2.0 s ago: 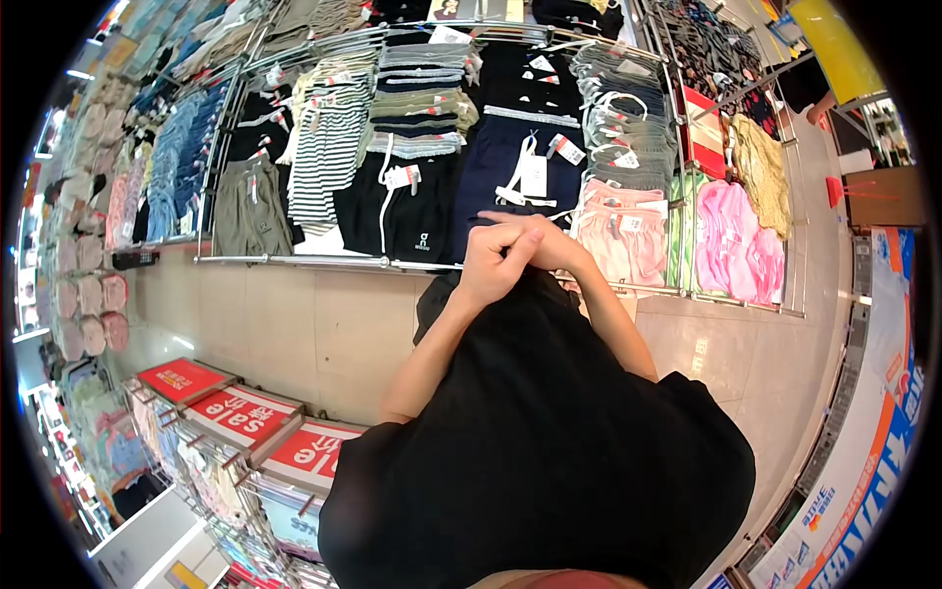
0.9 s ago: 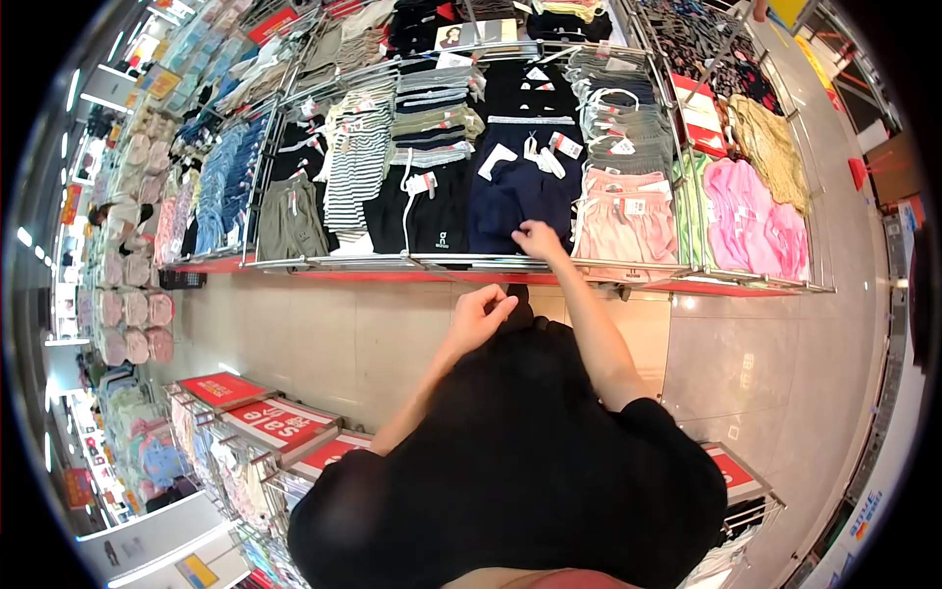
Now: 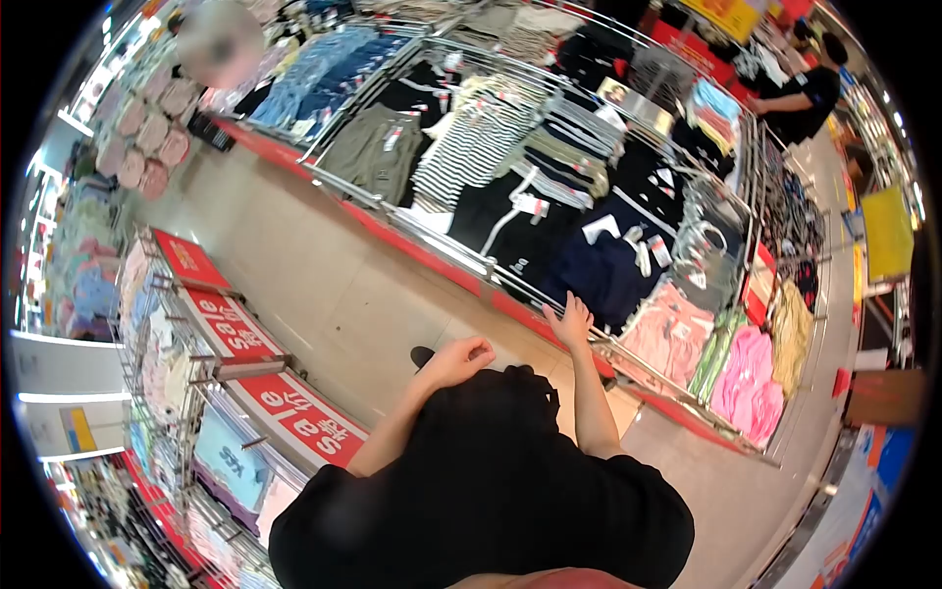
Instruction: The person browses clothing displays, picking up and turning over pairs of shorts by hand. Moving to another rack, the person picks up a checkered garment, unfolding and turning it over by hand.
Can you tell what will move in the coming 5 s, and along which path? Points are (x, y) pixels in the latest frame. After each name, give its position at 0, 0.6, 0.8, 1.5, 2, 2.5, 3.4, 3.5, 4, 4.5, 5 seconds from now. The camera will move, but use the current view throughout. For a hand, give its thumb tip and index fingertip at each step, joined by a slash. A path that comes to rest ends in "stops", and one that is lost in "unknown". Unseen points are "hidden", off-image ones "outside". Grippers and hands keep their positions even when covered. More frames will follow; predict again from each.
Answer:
left hand: (492, 356)/(487, 355) (289, 322)/(294, 324) (276, 308)/(280, 312) (244, 201)/(248, 203) (235, 176)/(238, 179) (186, 179)/(189, 183) (176, 143)/(179, 146) (176, 143)/(178, 147) (165, 136)/(167, 140) (191, 93)/(193, 96) (212, 81)/(213, 83)
right hand: (540, 308)/(565, 290) (443, 244)/(473, 249) (415, 228)/(448, 223) (376, 176)/(391, 178) (344, 145)/(361, 139) (252, 121)/(263, 110) (198, 107)/(204, 97) (195, 107)/(201, 97) (208, 104)/(215, 99) (208, 96)/(212, 96) (217, 97)/(218, 103)

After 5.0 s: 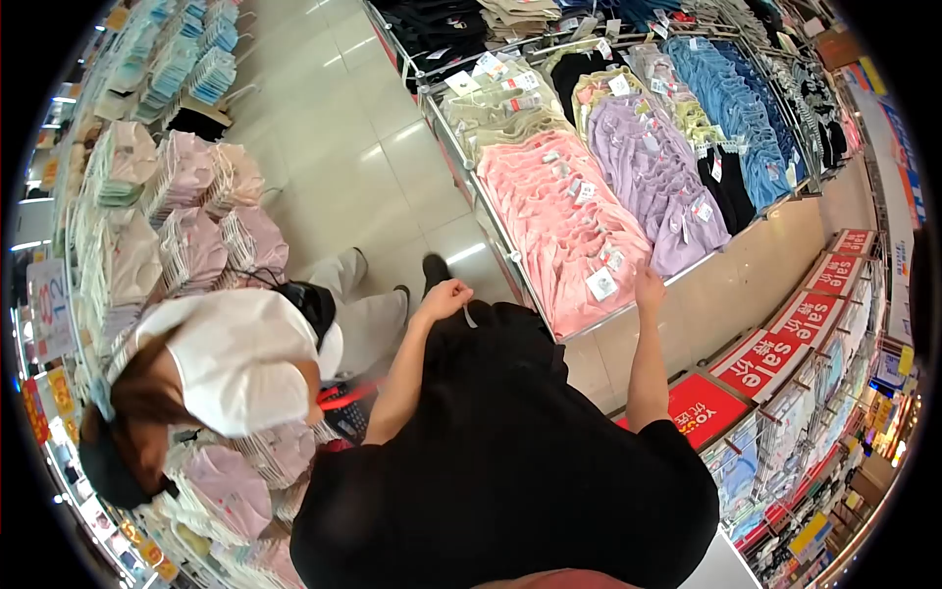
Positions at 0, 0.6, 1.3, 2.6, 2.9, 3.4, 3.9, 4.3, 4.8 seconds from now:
left hand: (470, 292)/(466, 296) (367, 158)/(370, 165) (302, 69)/(305, 76) outside outside outside outside outside outside
right hand: (637, 266)/(642, 270) (419, 111)/(434, 97) (371, 68)/(387, 70) outside/(375, 6) outside outside outside outside outside

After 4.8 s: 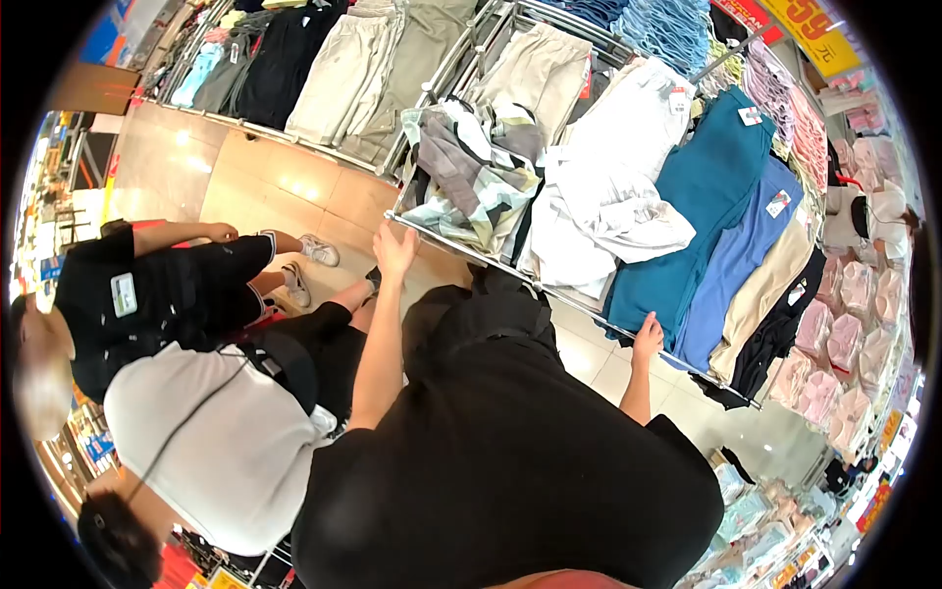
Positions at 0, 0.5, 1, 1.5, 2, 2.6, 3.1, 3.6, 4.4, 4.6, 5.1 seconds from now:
gray-brown elastic-waist pants: (228, 78) (228, 78) (228, 78) (228, 78) (228, 78) (214, 82) (204, 90) (210, 80) (197, 78) (193, 74) (190, 69)
left hand: (409, 231)/(387, 219) (396, 218)/(399, 213) (267, 148)/(271, 152) (231, 112)/(235, 112) (225, 52)/(226, 40) (201, 76)/(204, 70) (188, 81)/(192, 75) (194, 76)/(208, 60) (183, 69)/(189, 57) (184, 62)/(188, 55) (180, 53)/(182, 53)
right hand: (646, 314)/(654, 314) (442, 193)/(462, 177) (360, 166)/(392, 163) (381, 127)/(393, 152) (240, 79)/(250, 74) (199, 74)/(207, 64) (200, 83)/(203, 78) (176, 85)/(181, 80) (195, 59)/(200, 58) (188, 52)/(191, 53) (165, 48)/(170, 40)

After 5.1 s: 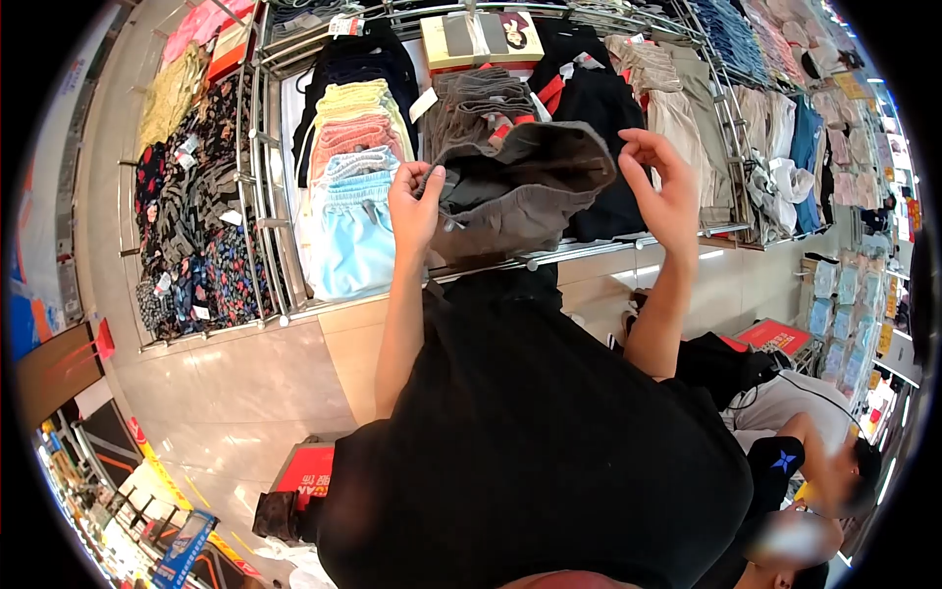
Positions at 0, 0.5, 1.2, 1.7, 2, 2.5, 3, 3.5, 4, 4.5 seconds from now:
gray-brown elastic-waist pants: (511, 199) (505, 211) (510, 219) (508, 220) (501, 207) (502, 197) (520, 205) (480, 191) (501, 185) (535, 180)
left hand: (439, 170)/(432, 171) (458, 186)/(447, 189) (459, 188)/(449, 193) (456, 184)/(444, 189) (461, 178)/(450, 182) (459, 177)/(453, 167) (461, 198)/(444, 177) (402, 163)/(390, 159) (391, 167)/(366, 149) (502, 238)/(509, 210)
right hand: (627, 159)/(631, 135) (805, 513)/(824, 517) (770, 570)/(786, 559) (623, 320)/(646, 243) (508, 232)/(499, 218) (562, 134)/(562, 140) (689, 142)/(664, 123) (601, 151)/(612, 136) (676, 124)/(679, 110) (665, 59)/(684, 32)

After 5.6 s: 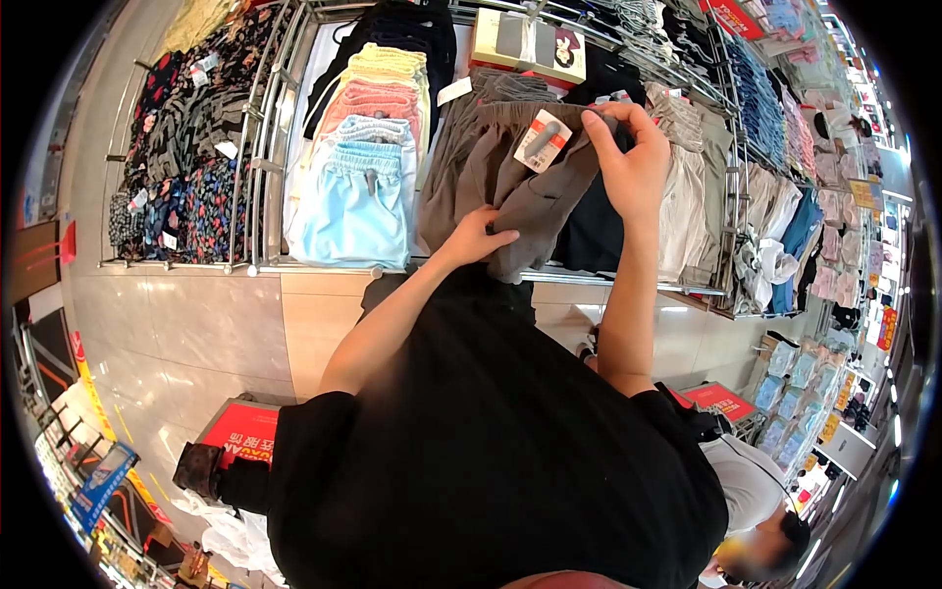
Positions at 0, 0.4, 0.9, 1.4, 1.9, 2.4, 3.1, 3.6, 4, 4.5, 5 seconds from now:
gray-brown elastic-waist pants: (518, 188) (519, 184) (520, 188) (512, 192) (528, 184) (522, 202) (492, 199) (484, 199) (492, 194) (488, 205) (492, 203)
left hand: (515, 240)/(507, 220) (489, 222)/(474, 209) (457, 247)/(449, 245) (506, 200)/(505, 190) (488, 194)/(481, 187) (498, 193)/(491, 186) (471, 190)/(461, 183) (459, 186)/(448, 182) (485, 204)/(477, 198) (522, 260)/(518, 254) (529, 261)/(523, 258)
right hand: (589, 117)/(601, 116) (611, 136)/(624, 135) (604, 133)/(610, 136) (542, 193)/(560, 191) (583, 181)/(596, 185) (547, 201)/(547, 180) (498, 234)/(486, 198) (506, 229)/(500, 222) (511, 218)/(495, 213) (512, 246)/(519, 238) (546, 195)/(518, 186)

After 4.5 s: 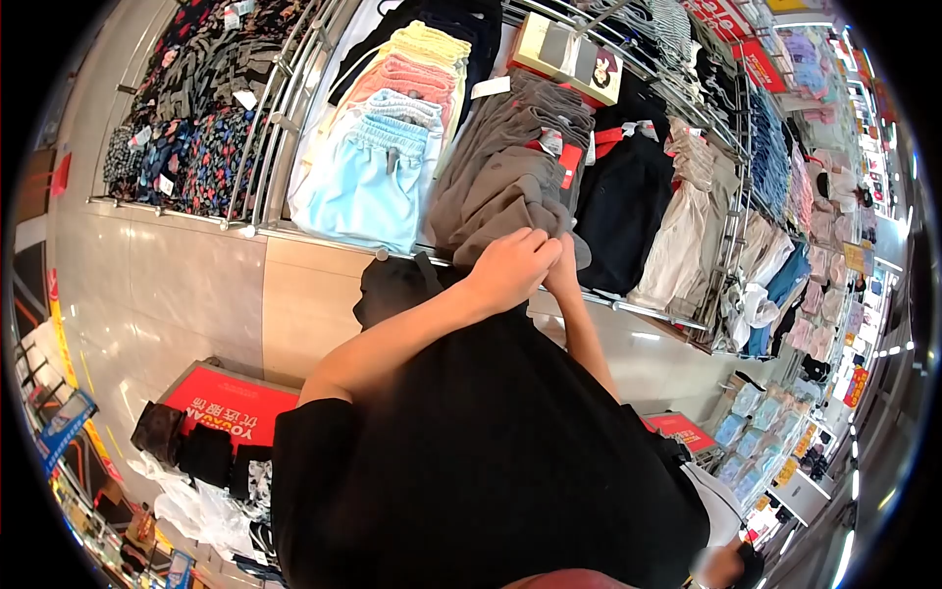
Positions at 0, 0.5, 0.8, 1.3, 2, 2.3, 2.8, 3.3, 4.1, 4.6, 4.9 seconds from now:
gray-brown elastic-waist pants: (515, 206) (523, 206) (523, 207) (522, 209) (533, 219) (529, 219) (532, 220) (527, 215) (547, 208) (541, 197) (544, 195)
left hand: (545, 267)/(545, 260) (551, 269)/(548, 265) (553, 275)/(552, 270) (550, 269)/(550, 264) (489, 190)/(486, 176) (479, 200)/(481, 204) (494, 207)/(493, 219) (498, 219)/(492, 203) (489, 231)/(497, 221) (514, 219)/(505, 218) (521, 210)/(515, 209)
right hand: (527, 251)/(535, 244) (573, 208)/(547, 193) (577, 220)/(551, 202) (575, 219)/(543, 209) (599, 209)/(543, 190) (602, 204)/(549, 187) (600, 206)/(559, 188) (588, 215)/(569, 198) (639, 181)/(631, 157) (507, 244)/(534, 199) (510, 231)/(524, 194)

